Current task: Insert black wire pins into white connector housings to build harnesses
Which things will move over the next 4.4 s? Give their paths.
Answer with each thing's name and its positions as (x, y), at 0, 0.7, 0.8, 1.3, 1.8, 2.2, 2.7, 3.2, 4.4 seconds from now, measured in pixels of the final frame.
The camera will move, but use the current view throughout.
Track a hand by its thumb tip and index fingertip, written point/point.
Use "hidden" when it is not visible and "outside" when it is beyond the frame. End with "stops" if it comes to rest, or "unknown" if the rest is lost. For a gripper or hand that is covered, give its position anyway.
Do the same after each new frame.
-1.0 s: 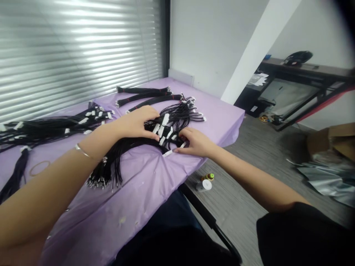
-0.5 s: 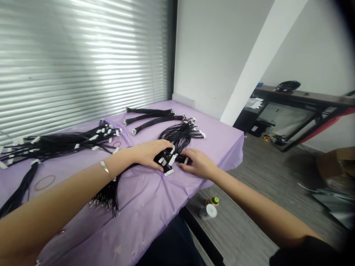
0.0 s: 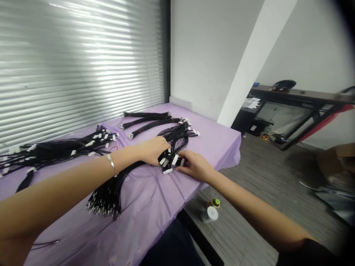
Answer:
black wire bundle with white connectors: (133, 166) (129, 163) (127, 166) (126, 156) (125, 156) (122, 157) (121, 159) (127, 171) (121, 163)
left hand: (163, 163)/(167, 156) (156, 152)/(157, 138) (157, 156)/(160, 141) (165, 164)/(171, 142) (164, 165)/(171, 149) (164, 164)/(167, 152) (162, 169)/(167, 155) (161, 162)/(160, 152) (164, 170)/(166, 151)
right hand: (177, 169)/(177, 159) (174, 160)/(178, 155) (172, 159)/(173, 152) (172, 165)/(169, 152) (170, 171)/(168, 169) (173, 156)/(171, 155) (177, 167)/(172, 166) (176, 171)/(167, 170) (169, 172)/(169, 166)

